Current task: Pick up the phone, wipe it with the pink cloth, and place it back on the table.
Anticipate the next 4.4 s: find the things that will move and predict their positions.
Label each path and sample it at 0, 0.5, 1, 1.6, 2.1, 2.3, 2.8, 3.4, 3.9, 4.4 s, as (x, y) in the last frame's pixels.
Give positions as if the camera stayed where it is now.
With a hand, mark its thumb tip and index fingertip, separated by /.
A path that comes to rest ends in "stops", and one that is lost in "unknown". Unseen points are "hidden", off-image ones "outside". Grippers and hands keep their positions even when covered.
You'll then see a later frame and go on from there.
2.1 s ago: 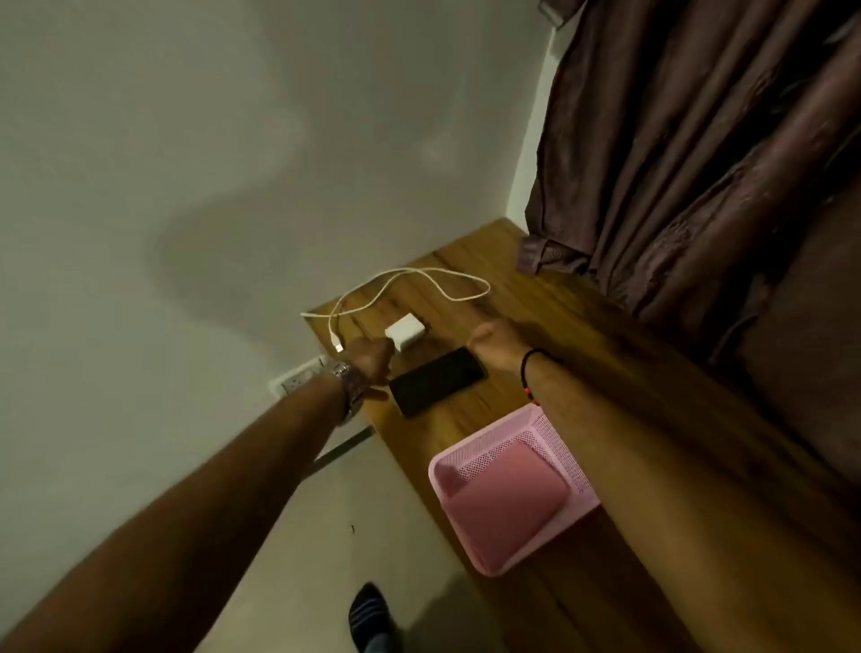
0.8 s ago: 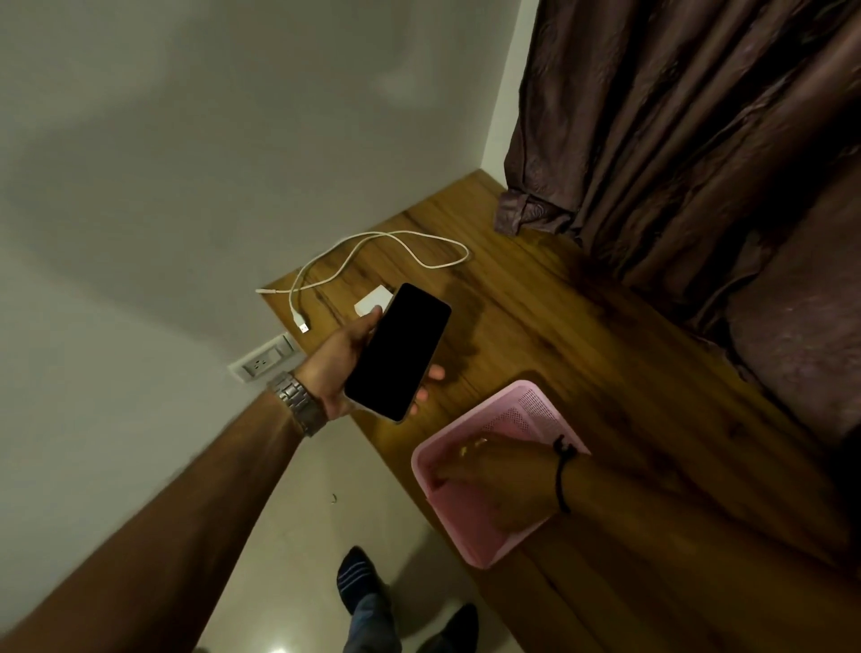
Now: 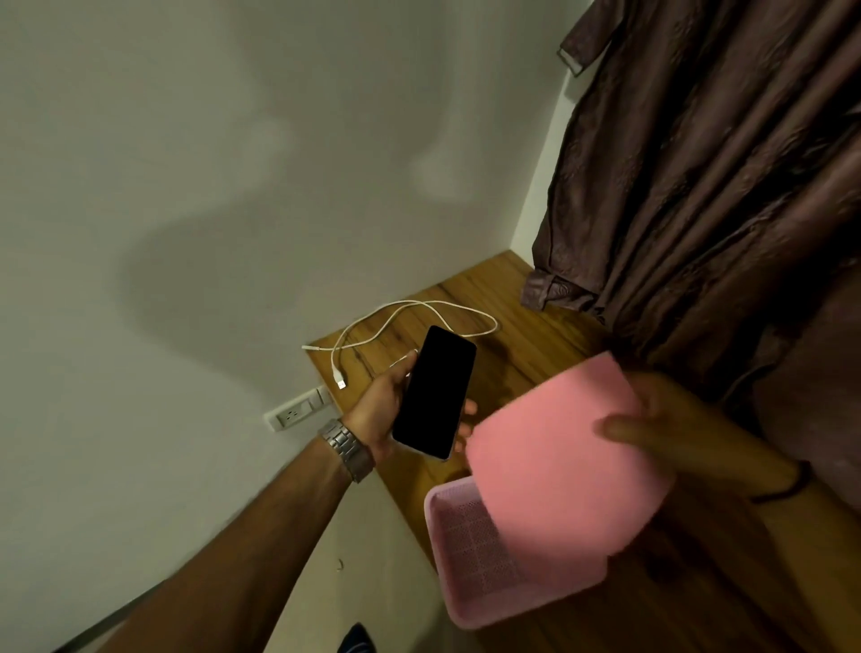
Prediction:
black smartphone: (435, 392) (439, 371) (445, 388) (454, 378) (451, 390) (462, 386) (468, 377) (465, 386) (458, 383) (457, 397)
pink cloth: (568, 464) (493, 406) (500, 336) (501, 388) (512, 374) (510, 379) (505, 410) (530, 371) (534, 380) (508, 429)
left hand: (412, 354)/(465, 373) (427, 338)/(475, 363) (426, 351)/(474, 365) (438, 352)/(474, 374) (448, 356)/(478, 381) (441, 327)/(490, 372) (419, 318)/(481, 374) (423, 310)/(495, 360) (411, 306)/(488, 354) (410, 318)/(486, 375)
right hand: (596, 427)/(590, 404) (489, 368)/(495, 356) (488, 346)/(472, 324) (470, 426)/(432, 375) (486, 412)/(446, 374) (479, 410)/(441, 360) (487, 447)/(431, 425) (493, 414)/(473, 359) (522, 406)/(478, 369) (524, 452)/(453, 430)

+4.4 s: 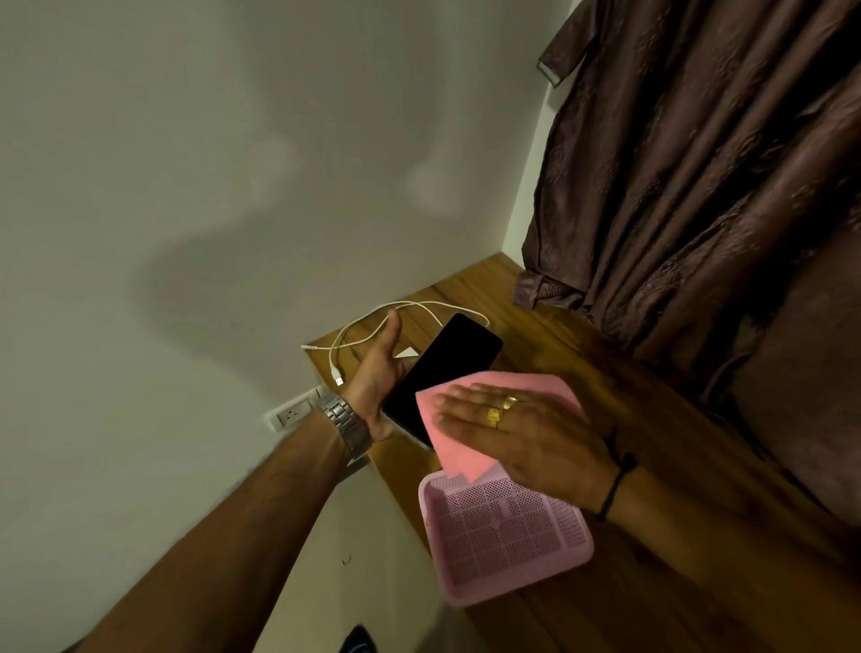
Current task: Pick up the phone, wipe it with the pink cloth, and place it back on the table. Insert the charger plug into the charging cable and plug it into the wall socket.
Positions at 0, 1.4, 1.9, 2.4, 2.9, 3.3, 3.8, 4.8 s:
black smartphone: (443, 378) (440, 387) (440, 378) (448, 396) (440, 403) (426, 400) stops
pink cloth: (495, 415) (475, 352) (445, 443) (540, 429) (511, 417) (478, 392) (480, 445) (460, 462)
pink plastic basket: (506, 529) (506, 529) (506, 529) (506, 529) (506, 529) (506, 529) (515, 537) (462, 505)
left hand: (402, 311)/(474, 365) (399, 322)/(466, 368) (425, 330)/(470, 371) (442, 394)/(438, 380) (432, 402)/(417, 389) (425, 360)/(423, 388) (451, 467)/(434, 457) (427, 366)/(403, 344)
right hand: (508, 433)/(442, 413) (476, 373)/(451, 323) (411, 463)/(377, 421) (551, 385)/(544, 379) (532, 391)/(530, 385) (495, 380)/(502, 378) (499, 446)/(517, 428) (435, 369)/(439, 365)

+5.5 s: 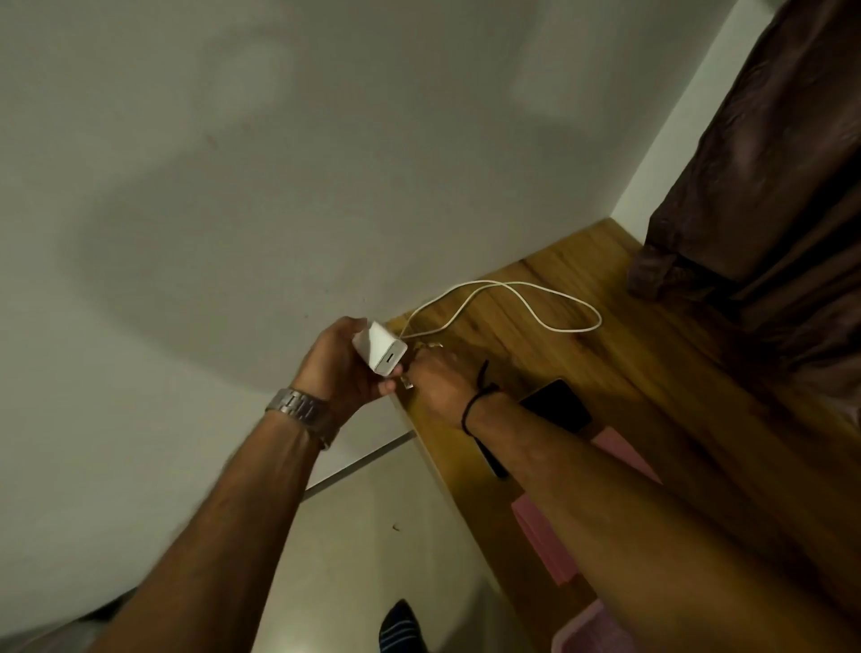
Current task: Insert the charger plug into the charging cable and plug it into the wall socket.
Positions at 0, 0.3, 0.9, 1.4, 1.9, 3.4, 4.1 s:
white charger plug: (381, 347) (371, 334) (440, 275) (432, 262) (334, 299) (353, 416) (354, 415)
white charging cable: (487, 288) (505, 285) (567, 293) (573, 291) (501, 295) (526, 337) (526, 338)
left hand: (373, 325)/(395, 340) (366, 326)/(382, 327) (429, 262)/(444, 275) (436, 263)/(438, 263) (322, 294)/(345, 300) (358, 425)/(358, 427) (355, 423)/(357, 424)
right hand: (410, 375)/(408, 371) (414, 364)/(412, 364) (463, 298)/(467, 281) (459, 289)/(453, 286) (419, 392)/(408, 369) (361, 430)/(365, 425) (362, 426)/(362, 420)

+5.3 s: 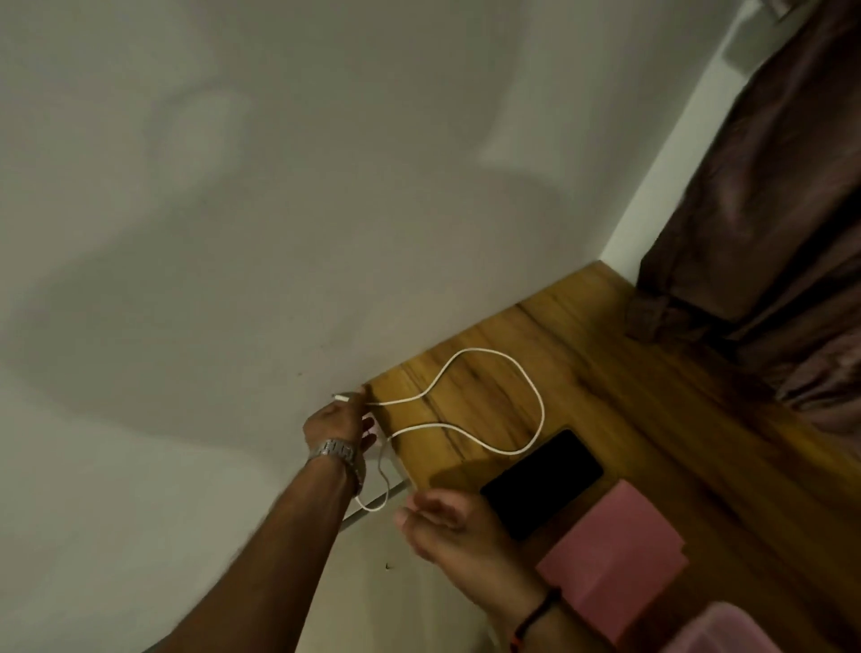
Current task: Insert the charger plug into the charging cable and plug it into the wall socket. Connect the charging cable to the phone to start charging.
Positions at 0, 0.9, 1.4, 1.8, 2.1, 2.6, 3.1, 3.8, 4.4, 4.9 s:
black smartphone: (542, 483) (542, 483) (542, 483) (508, 403) (481, 341) (472, 338) (480, 334) (495, 410) (495, 387) (494, 387)
white charging cable: (484, 384) (450, 527) (549, 530) (511, 525) (470, 515) (460, 510) (458, 519) (375, 509) (372, 515) (372, 515)
left hand: (367, 389)/(368, 400) (506, 374)/(519, 410) unknown
right hand: (391, 514)/(401, 507) (506, 417)/(453, 400) (588, 442)/(566, 426) (583, 424)/(563, 420) (542, 412)/(536, 399) (526, 411)/(521, 389) (522, 420)/(517, 405) (514, 421)/(516, 416) (502, 396)/(507, 402) (504, 396)/(505, 403)

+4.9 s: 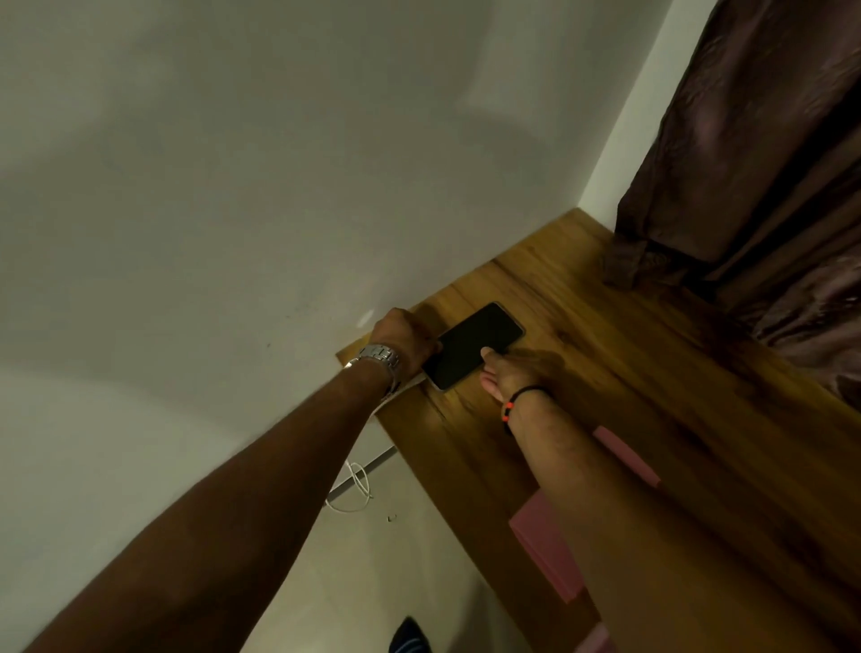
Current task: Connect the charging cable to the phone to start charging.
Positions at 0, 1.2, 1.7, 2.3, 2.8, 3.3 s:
white charging cable: (355, 479) (355, 479) (357, 437) (362, 436) (406, 386) (418, 380)
left hand: (440, 342)/(423, 332) (306, 469)/(313, 469) (333, 443)/(341, 453) (319, 441)/(328, 456) (408, 384)/(398, 369) (423, 375)/(416, 373)
right hand: (481, 354)/(483, 360) (367, 468)/(353, 459) (344, 458)/(346, 469) (341, 462)/(358, 463) (501, 338)/(494, 335) (512, 319)/(502, 311)

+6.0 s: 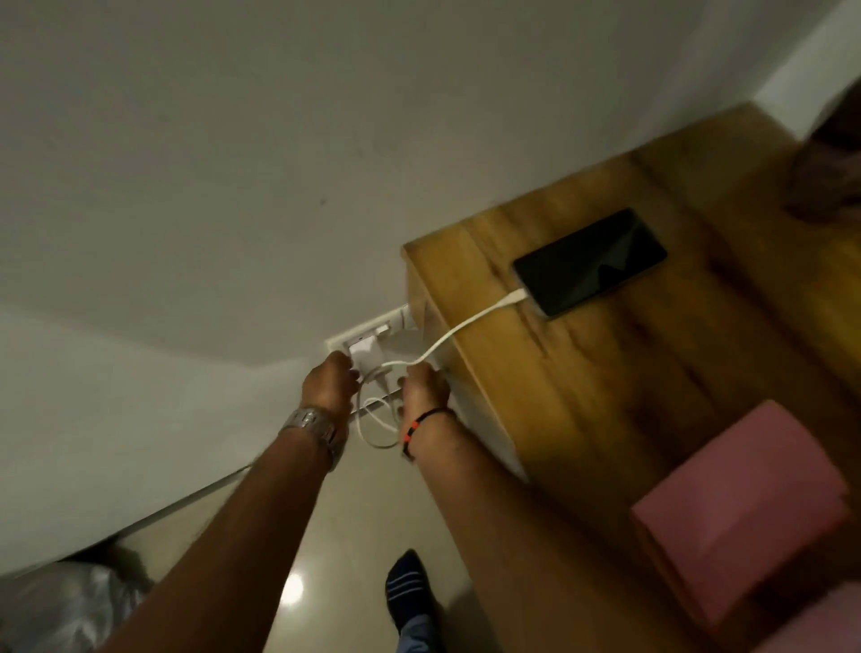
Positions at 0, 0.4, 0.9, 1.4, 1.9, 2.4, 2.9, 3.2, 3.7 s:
black smartphone: (589, 263) (589, 263) (589, 263) (589, 263) (589, 263) (589, 263) (581, 264) (602, 245) (642, 225)
white charging cable: (414, 361) (414, 361) (414, 361) (414, 361) (414, 361) (414, 361) (502, 299) (528, 282) (478, 303)
left hand: (349, 363)/(365, 366) (388, 337)/(393, 323) (573, 347)/(573, 344) (578, 395)/(580, 374) (552, 352)/(548, 342) (496, 303)/(493, 289) (514, 290)/(503, 288) (544, 271)/(536, 275) (454, 319)/(448, 299)
right hand: (412, 368)/(399, 369) (452, 419)/(431, 425) (675, 429)/(633, 426) (708, 429)/(672, 422) (695, 418)/(663, 414) (682, 346)/(651, 341) (667, 249)/(660, 230) (691, 233)/(680, 211) (585, 277)/(573, 258)

